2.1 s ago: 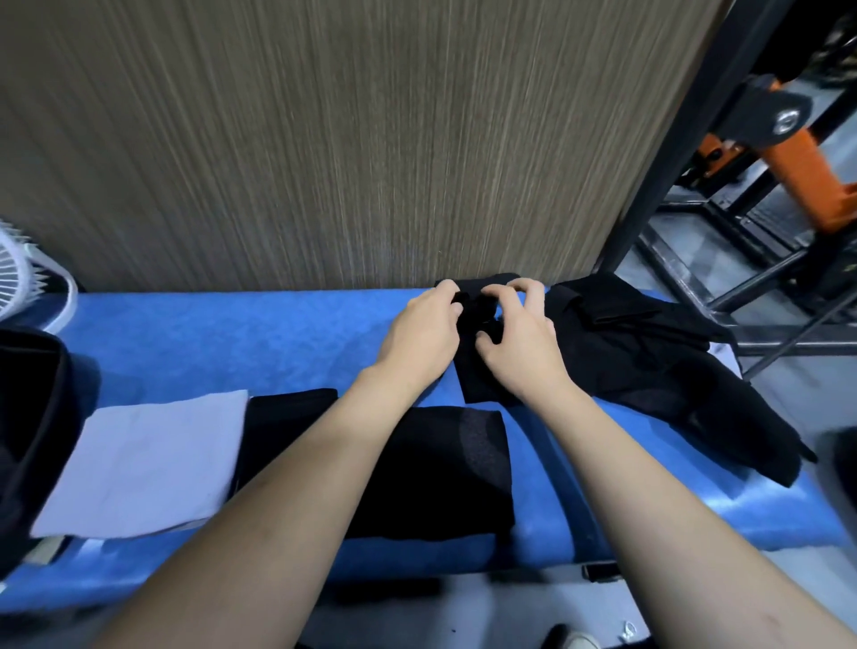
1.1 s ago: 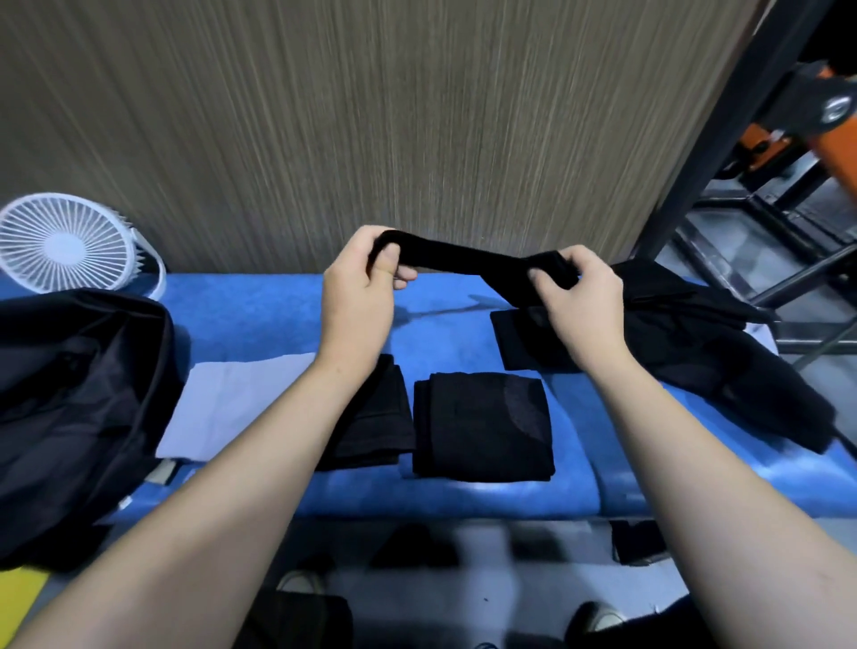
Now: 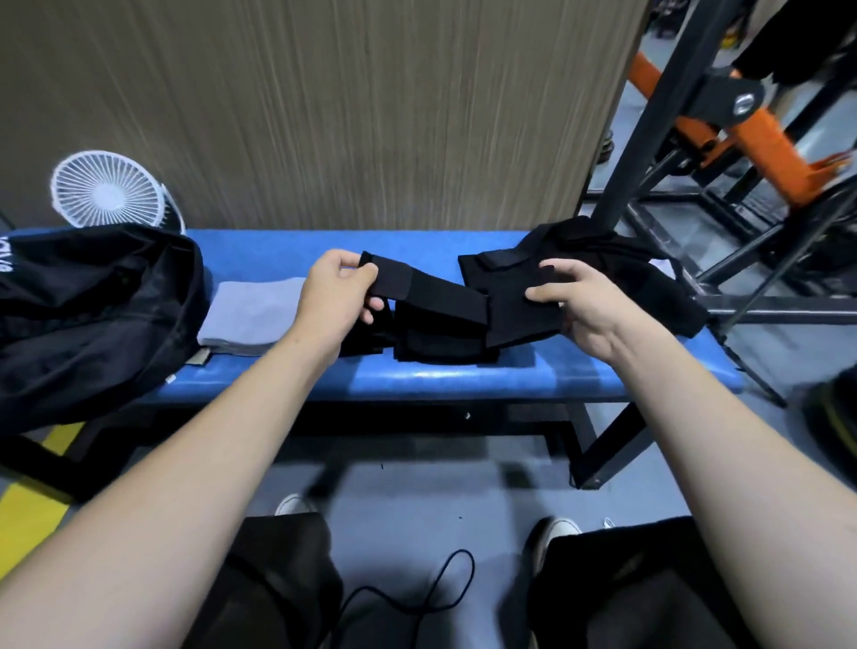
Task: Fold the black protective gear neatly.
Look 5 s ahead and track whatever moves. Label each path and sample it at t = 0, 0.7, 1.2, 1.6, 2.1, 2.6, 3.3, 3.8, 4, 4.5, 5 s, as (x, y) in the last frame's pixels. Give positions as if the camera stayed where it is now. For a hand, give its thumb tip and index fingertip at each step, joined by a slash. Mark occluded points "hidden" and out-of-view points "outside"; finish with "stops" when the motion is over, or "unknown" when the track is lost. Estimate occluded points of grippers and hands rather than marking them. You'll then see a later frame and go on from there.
black support brace with strap: (465, 301) (422, 316) (419, 320) (423, 311) (381, 290) (356, 288) (357, 300) (363, 305) (360, 308) (348, 300) (348, 300)
left hand: (368, 267)/(369, 267) (368, 292)/(372, 281) (364, 295)/(369, 283) (376, 294)/(383, 280) (370, 280)/(356, 264) (343, 275)/(329, 252) (333, 293)/(342, 268) (344, 303)/(354, 287) (343, 306)/(352, 290) (364, 284)/(378, 279) (481, 260)/(486, 254)
right hand: (528, 298)/(534, 267) (464, 286)/(469, 282) (444, 320)/(469, 292) (449, 289)/(459, 257) (415, 285)/(409, 268) (389, 304)/(394, 277) (385, 298)/(382, 282) (373, 312)/(369, 292) (370, 316)/(368, 295) (420, 294)/(417, 282) (535, 274)/(535, 264)

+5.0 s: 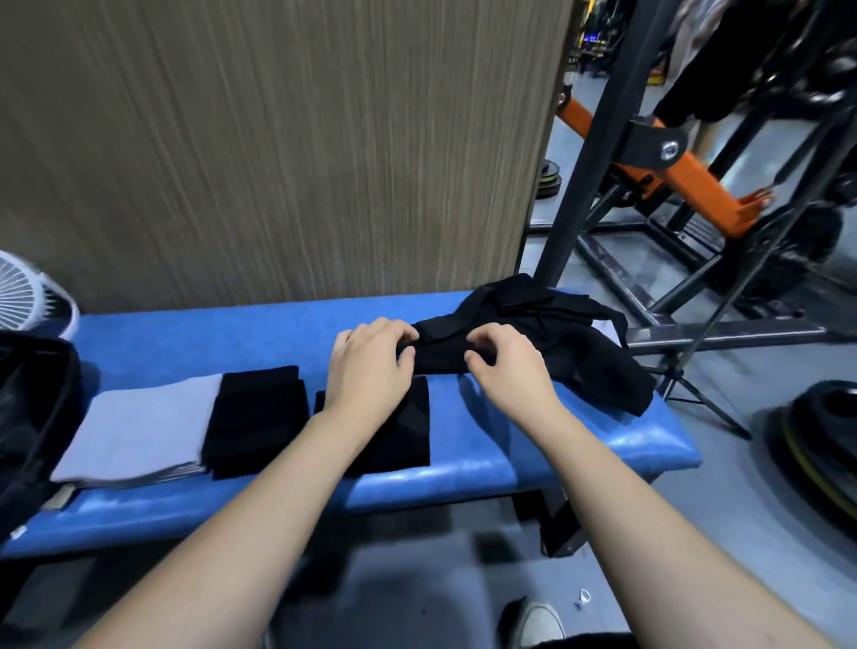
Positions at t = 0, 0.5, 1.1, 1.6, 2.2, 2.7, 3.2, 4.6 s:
black support brace with strap: (489, 304) (480, 304) (477, 306) (476, 311) (434, 355) (411, 418) (378, 420) (338, 410)
left hand: (405, 344)/(412, 335) (434, 335)/(438, 315) (418, 316)/(422, 325) (401, 300)/(393, 314) (321, 376)/(324, 355) (310, 418)/(321, 397) (306, 417)/(316, 396) (311, 391)/(298, 362)
right hand: (468, 353)/(468, 340) (477, 322)/(482, 297) (496, 312)/(507, 297) (505, 321)/(536, 296) (506, 369)/(519, 347) (473, 411)/(485, 423) (409, 401)/(409, 407) (373, 395)/(374, 375)

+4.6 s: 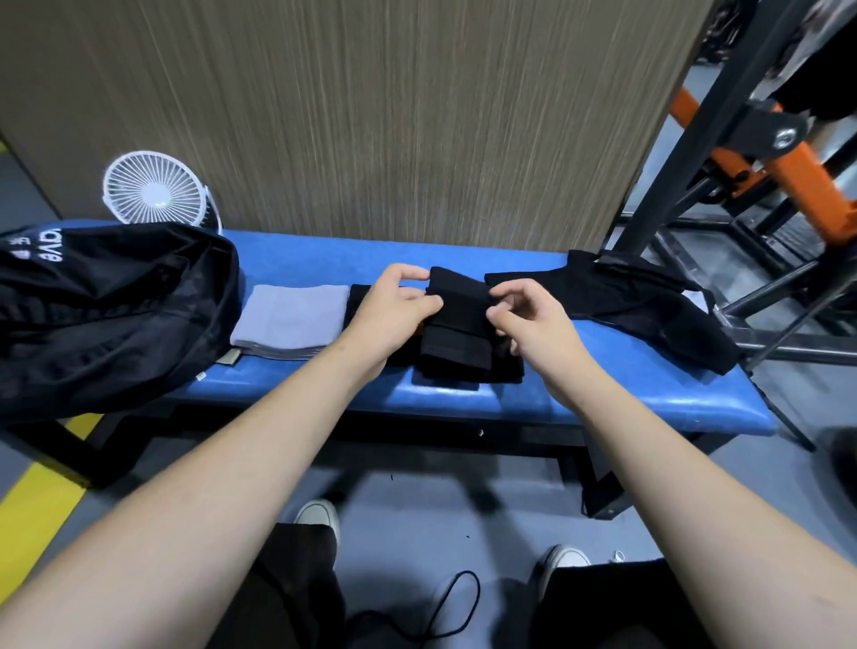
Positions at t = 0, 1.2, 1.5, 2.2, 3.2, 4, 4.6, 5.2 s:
black support brace with strap: (458, 321) (384, 320) (368, 313) stops
black sleeve with gray patch: (569, 292) (569, 292) (569, 292) (569, 292) (578, 296) (531, 320) (484, 321) (454, 327)
left hand: (442, 299)/(430, 276) (368, 324)/(374, 298) (367, 324)/(374, 301) (520, 300)/(527, 290) (501, 286)/(516, 271) (457, 318)/(467, 298) (451, 332)/(454, 302) (430, 331)/(455, 283)
right hand: (491, 312)/(492, 296) (399, 334)/(396, 311) (409, 328)/(406, 304) (594, 325)/(593, 314) (629, 309)/(647, 291) (602, 318)/(599, 303) (498, 299)/(497, 271) (454, 329)/(462, 289)

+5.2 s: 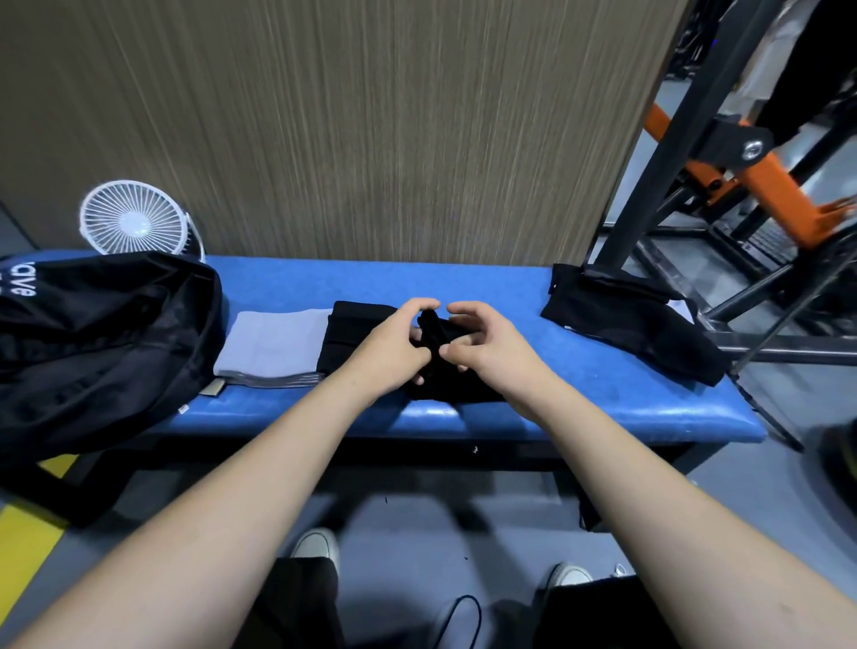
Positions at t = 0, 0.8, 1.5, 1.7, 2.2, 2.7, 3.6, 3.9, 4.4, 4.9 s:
black sleeve with gray patch: (442, 348) (456, 359) (461, 349) (469, 351) (469, 359) stops
black sleeve with gray patch: (633, 329) (633, 329) (633, 329) (633, 329) (633, 329) (633, 329) (644, 326) (645, 327) (647, 327) (548, 321)
left hand: (418, 352)/(442, 303) (410, 361)/(446, 319) (432, 348)/(437, 338) (431, 347)/(447, 334) (443, 333)/(445, 309) (463, 363)/(450, 319) (578, 318)/(573, 300) (576, 308)/(561, 288) (565, 307)/(583, 280) (464, 333)/(478, 284)
right hand: (443, 350)/(449, 309) (454, 338)/(453, 319) (470, 346)/(477, 310) (488, 339)/(497, 300) (487, 331)/(491, 306) (473, 369)/(477, 330) (724, 356)/(732, 345) (714, 353)/(724, 345) (735, 365)/(727, 320) (646, 340)/(630, 301)

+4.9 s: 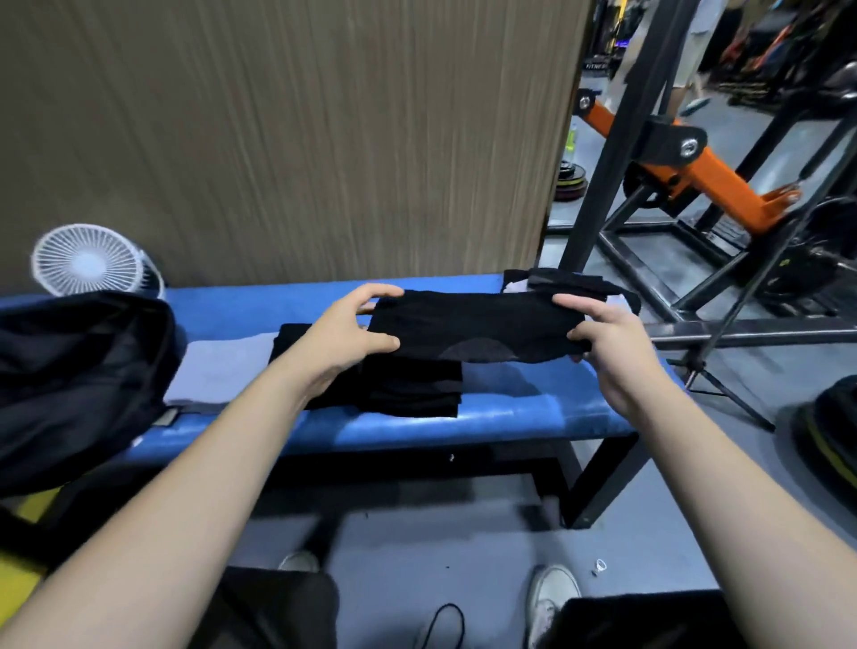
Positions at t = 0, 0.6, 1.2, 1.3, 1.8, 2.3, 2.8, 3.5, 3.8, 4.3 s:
black sleeve with gray patch: (475, 327) (440, 359) (390, 367) (377, 373) (407, 362) stops
black sleeve with gray ring: (569, 281) (569, 281) (569, 281) (569, 281) (569, 281) (569, 281) (569, 281) (569, 281) (553, 276) (521, 263)
left hand: (398, 345)/(407, 297) (383, 359)/(390, 344) (353, 348)/(360, 316) (360, 344)/(366, 321) (393, 359)/(400, 327) (395, 360)/(389, 325) (415, 347)/(418, 331) (526, 305)/(529, 294) (528, 286)/(528, 271) (532, 279)/(515, 266)
right hand: (573, 336)/(554, 301) (530, 331)/(514, 303) (367, 354)/(370, 337) (376, 350)/(374, 333) (427, 371)/(430, 334) (416, 368)/(424, 333) (459, 354)/(461, 334) (562, 312)/(565, 299) (550, 302)/(559, 285) (544, 275)/(529, 225)

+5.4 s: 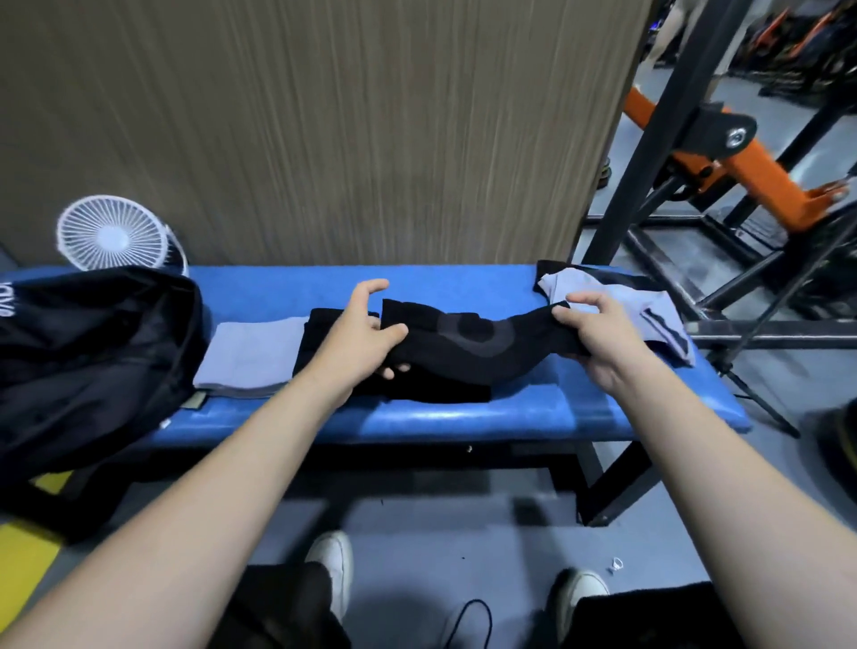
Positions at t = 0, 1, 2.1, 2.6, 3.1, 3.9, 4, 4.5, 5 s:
black sleeve with gray ring: (471, 345) (404, 355) (446, 345) (439, 351) stops
lavender fabric sleeve: (629, 308) (629, 308) (629, 308) (629, 308) (629, 308) (639, 311) (646, 314) (658, 327) (671, 331)
left hand: (402, 326)/(393, 288) (400, 319)/(397, 340) (425, 323)/(418, 292) (441, 354)/(431, 313) (521, 320)/(522, 304) (573, 326)/(579, 318) (570, 332)/(582, 315) (590, 328)/(580, 320) (546, 313)/(579, 300)
right hand: (554, 313)/(566, 297) (407, 333)/(415, 307) (466, 332)/(472, 308) (454, 362)/(458, 324) (586, 336)/(593, 317) (697, 346)/(694, 330) (715, 345)/(710, 327) (743, 391)/(717, 359) (779, 394)/(750, 338)

